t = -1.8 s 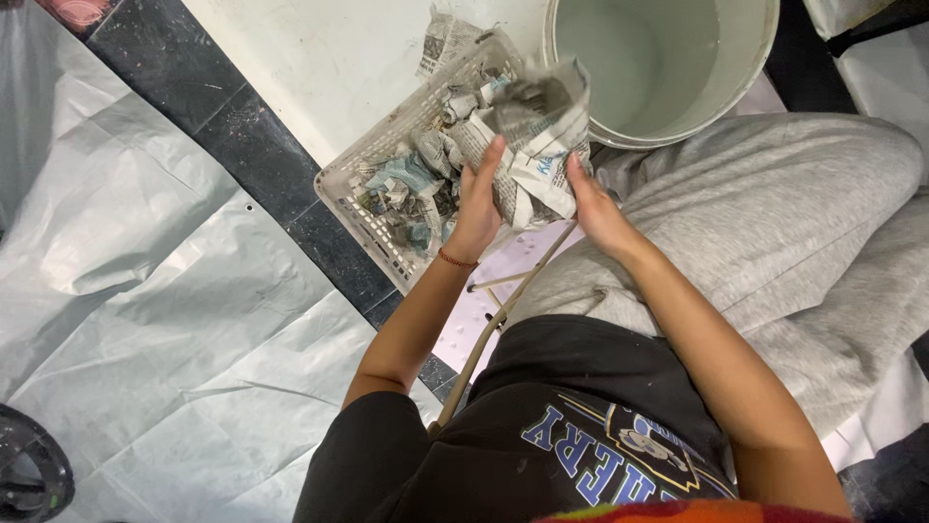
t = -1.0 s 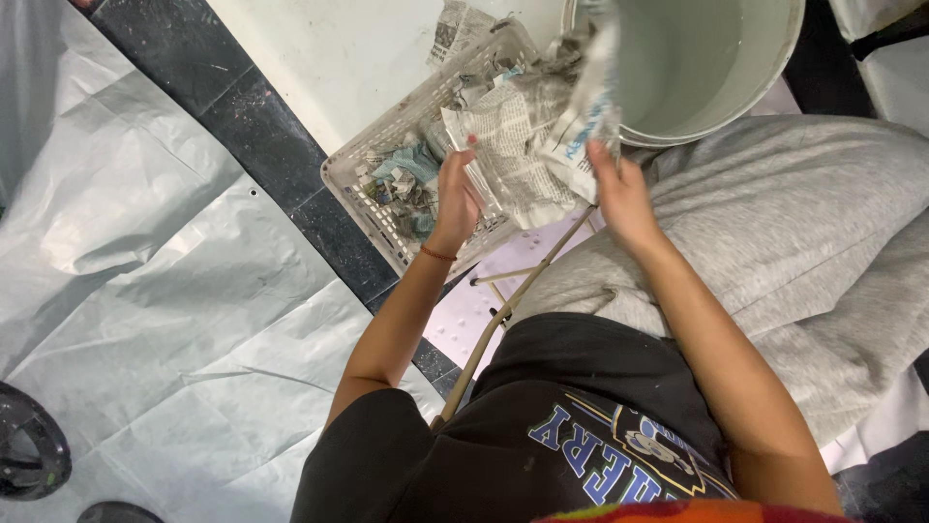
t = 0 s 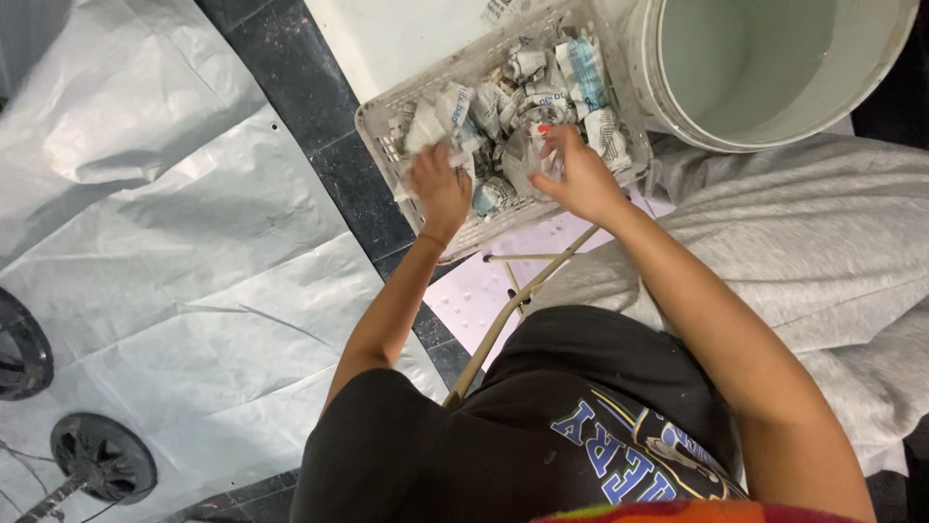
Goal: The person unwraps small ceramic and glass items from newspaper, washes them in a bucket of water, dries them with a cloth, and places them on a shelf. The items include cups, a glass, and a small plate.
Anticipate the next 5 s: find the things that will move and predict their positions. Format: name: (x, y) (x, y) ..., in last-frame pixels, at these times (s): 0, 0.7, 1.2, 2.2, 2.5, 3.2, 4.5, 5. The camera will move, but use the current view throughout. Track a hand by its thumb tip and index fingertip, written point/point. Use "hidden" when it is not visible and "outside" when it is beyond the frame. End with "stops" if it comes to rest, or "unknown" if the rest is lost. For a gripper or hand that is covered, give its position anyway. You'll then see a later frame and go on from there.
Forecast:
clear drinking glass: (544, 155) (639, 109) (744, 64) (717, 71) (698, 92) (706, 73) (687, 52) (690, 36)
left hand: (469, 178)/(442, 149) (622, 117)/(624, 91) (751, 48)/(725, 90) (711, 72)/(716, 56) (710, 100)/(693, 107) (700, 77)/(691, 73) (654, 30)/(686, 35) (665, 12)/(683, 23)
right hand: (532, 179)/(551, 133) (617, 133)/(651, 76) (737, 70)/(776, 41) (714, 79)/(733, 58) (705, 90)/(699, 100) (726, 72)/(714, 77) (724, 54)/(742, 40) (740, 59)/(718, 24)

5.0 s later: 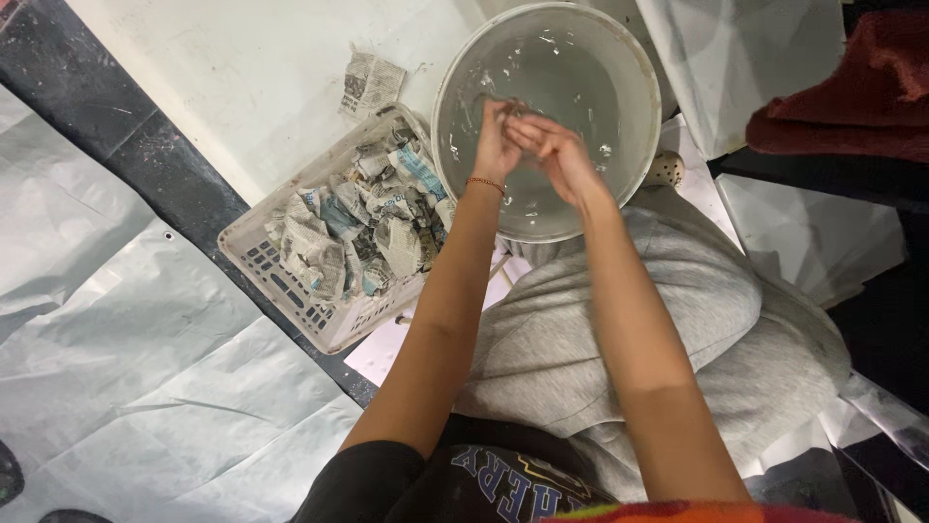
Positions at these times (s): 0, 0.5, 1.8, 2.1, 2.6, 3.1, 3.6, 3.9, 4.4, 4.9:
clear drinking glass: (511, 123) (517, 134) (526, 130) (519, 128) (530, 136) (525, 130) (539, 132) (551, 146) (544, 149) (556, 139)
left hand: (492, 96)/(511, 103) (507, 96)/(518, 106) (515, 98)/(522, 103) (506, 102)/(519, 110) (522, 107)/(532, 113) (513, 103)/(531, 111) (521, 91)/(532, 106) (524, 97)/(542, 98) (514, 120)/(526, 122) (541, 130)/(543, 137)
right hand: (545, 153)/(525, 119) (521, 177)/(516, 113) (523, 133)/(509, 118) (525, 131)/(522, 136) (553, 127)/(535, 123) (520, 137)/(520, 123) (578, 129)/(556, 143) (574, 130)/(559, 138) (567, 128)/(569, 133) (582, 105)/(600, 115)

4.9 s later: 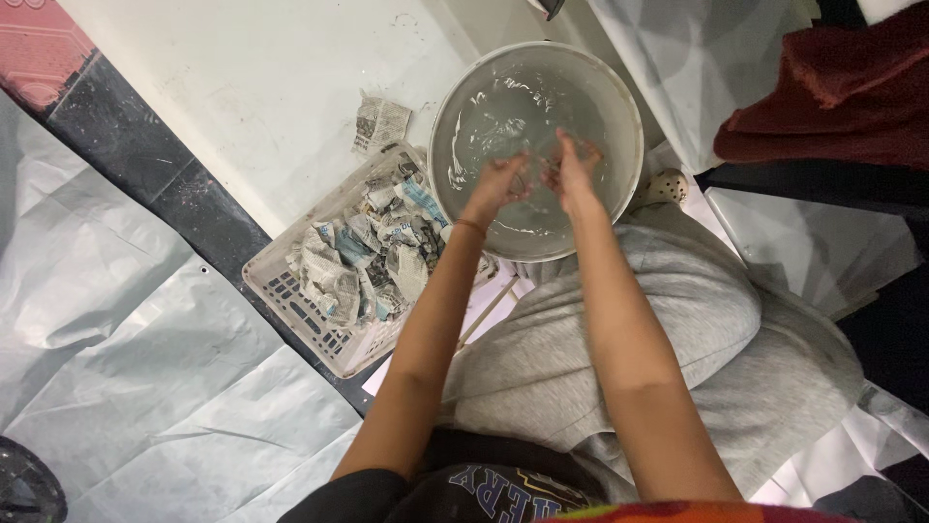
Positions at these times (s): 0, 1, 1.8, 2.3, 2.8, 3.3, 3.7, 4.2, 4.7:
clear drinking glass: (539, 164) (564, 206) (550, 322) (561, 358) (573, 399) (650, 473) (589, 457) (622, 491) outside
dark red cloth: (827, 105) outside (734, 211) (551, 338) (548, 309) (616, 294) (602, 296) (637, 305) (654, 343)
left hand: (523, 157)/(527, 163) (574, 233)/(572, 195) (521, 304)/(579, 290) (514, 395)/(579, 364) (563, 404)/(568, 350) (487, 401)/(525, 340) (539, 433)/(597, 398) (601, 492)/(623, 427) outside/(589, 494)
right hand: (558, 131)/(581, 139) outside outside outside/(437, 491) (542, 463)/(607, 411) (626, 508)/(658, 441) (557, 510)/(641, 476) outside/(702, 511) outside

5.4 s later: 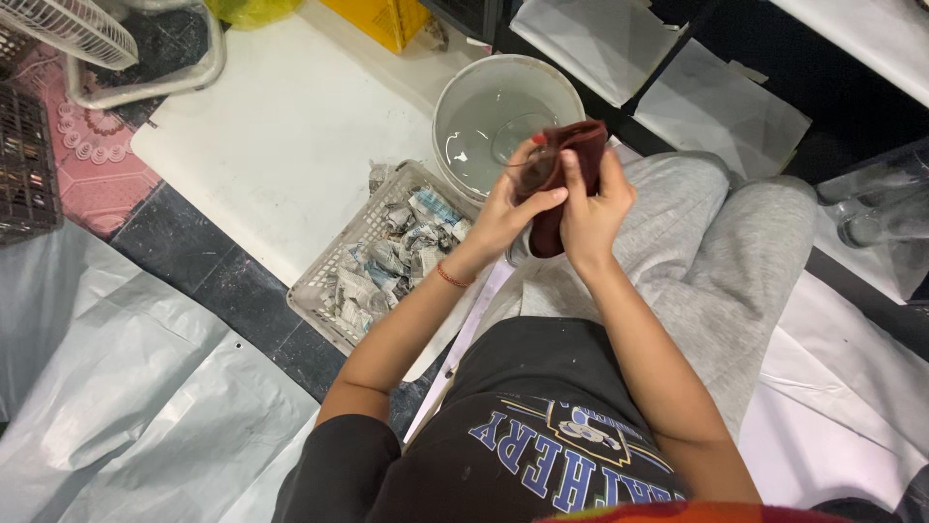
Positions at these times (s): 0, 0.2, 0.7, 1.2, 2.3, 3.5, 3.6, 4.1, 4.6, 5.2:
clear drinking glass: (528, 160) (517, 162) (487, 165) (503, 206) (512, 215) (495, 215) (492, 213) (505, 220) (519, 230) (514, 217)
dark red cloth: (563, 177) (560, 177) (620, 170) (510, 169) (569, 221) (537, 223) (532, 225) (533, 240) (522, 236) (565, 234)
left hand: (560, 194)/(547, 135) (551, 183)/(547, 141) (522, 182)/(512, 149) (515, 218)/(502, 190) (516, 229)/(503, 184) (493, 241)/(507, 193) (486, 240)/(504, 191) (484, 193)/(477, 195) (483, 176)/(498, 201) (465, 166)/(482, 188)
right hand: (567, 153)/(575, 153) (557, 154)/(574, 156) (718, 119)/(705, 110) (505, 180)/(524, 160) (566, 228)/(559, 196) (541, 239)/(543, 214) (541, 261)/(528, 228) (557, 276)/(532, 233) (542, 288)/(536, 238) (593, 258)/(600, 216)

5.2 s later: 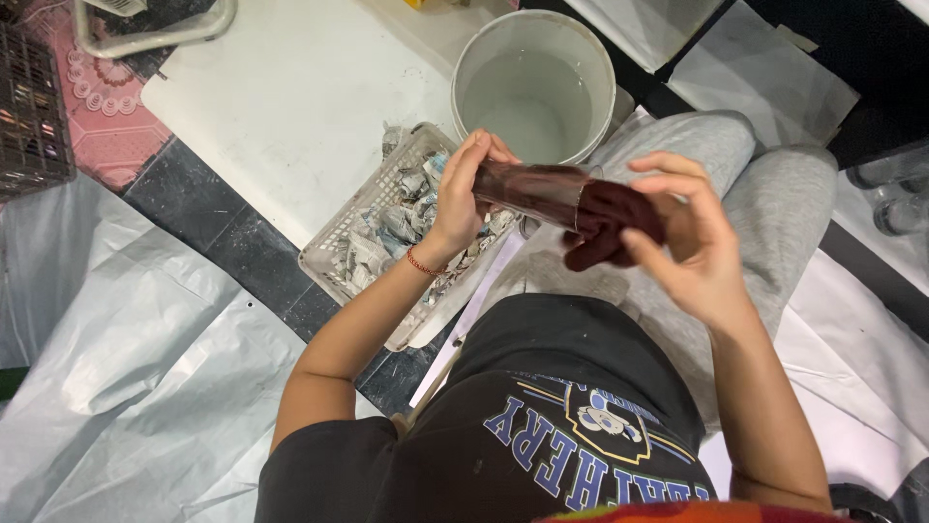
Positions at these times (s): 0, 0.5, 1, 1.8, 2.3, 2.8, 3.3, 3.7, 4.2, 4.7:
clear drinking glass: (531, 192) (550, 221) (557, 213) (549, 192) (547, 193) (543, 199) (539, 203) (538, 209) (523, 188) (547, 183)
dark red cloth: (588, 212) (554, 224) (557, 214) (571, 224) (559, 213) (565, 251) (556, 241) (559, 248) (539, 210) (572, 248)
left hand: (481, 136)/(498, 160) (503, 165)/(519, 186) (508, 159)/(525, 180) (536, 175)/(536, 170) (525, 149)/(526, 152) (527, 164)/(528, 164) (514, 155)/(515, 157) (522, 150)/(529, 147) (518, 142)/(511, 144) (538, 159)/(534, 149)
right hand: (618, 238)/(628, 193) (595, 265)/(570, 231) (575, 239)/(572, 213) (579, 227)/(582, 208) (577, 240)/(578, 214) (577, 239)/(557, 230) (564, 274)/(575, 214) (555, 275)/(551, 236) (533, 240)/(553, 184) (584, 245)/(567, 208)

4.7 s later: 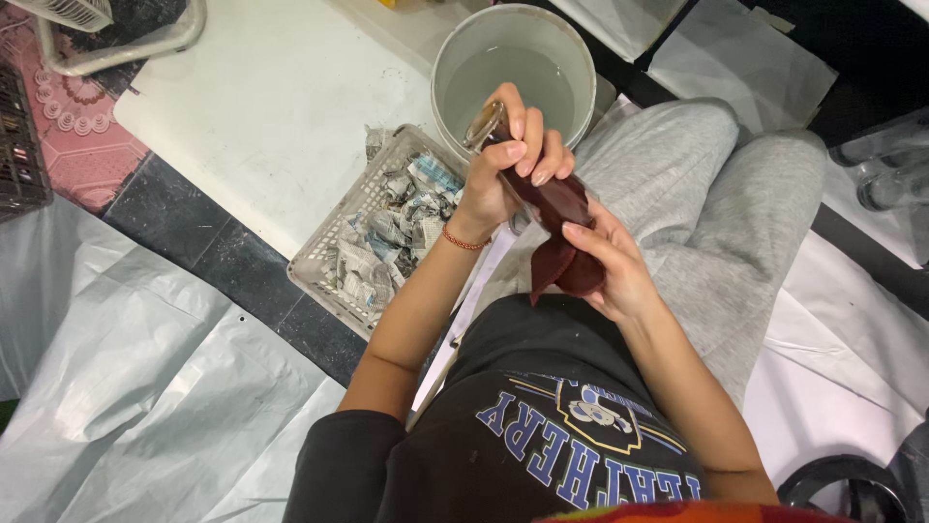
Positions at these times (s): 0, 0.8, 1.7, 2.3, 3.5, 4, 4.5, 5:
clear drinking glass: (531, 169) (533, 156) (537, 172) (515, 167) (516, 175) (541, 169) (575, 177) (581, 170)
dark red cloth: (562, 232) (638, 186) (616, 106) (550, 183) (606, 155) (541, 216) (556, 226) (586, 204)
left hand: (520, 145)/(516, 134) (538, 156)/(545, 129) (549, 182)/(554, 168) (508, 140)/(546, 119) (496, 123)/(510, 130) (520, 129)/(553, 157) (515, 145)/(590, 168) (600, 208)/(605, 139)
right hand: (573, 229)/(554, 191) (629, 188)/(659, 143) (653, 94)/(663, 66) (570, 159)/(562, 148) (655, 114)/(635, 115) (526, 227)/(586, 143) (579, 219)/(582, 180) (583, 205)/(580, 185)

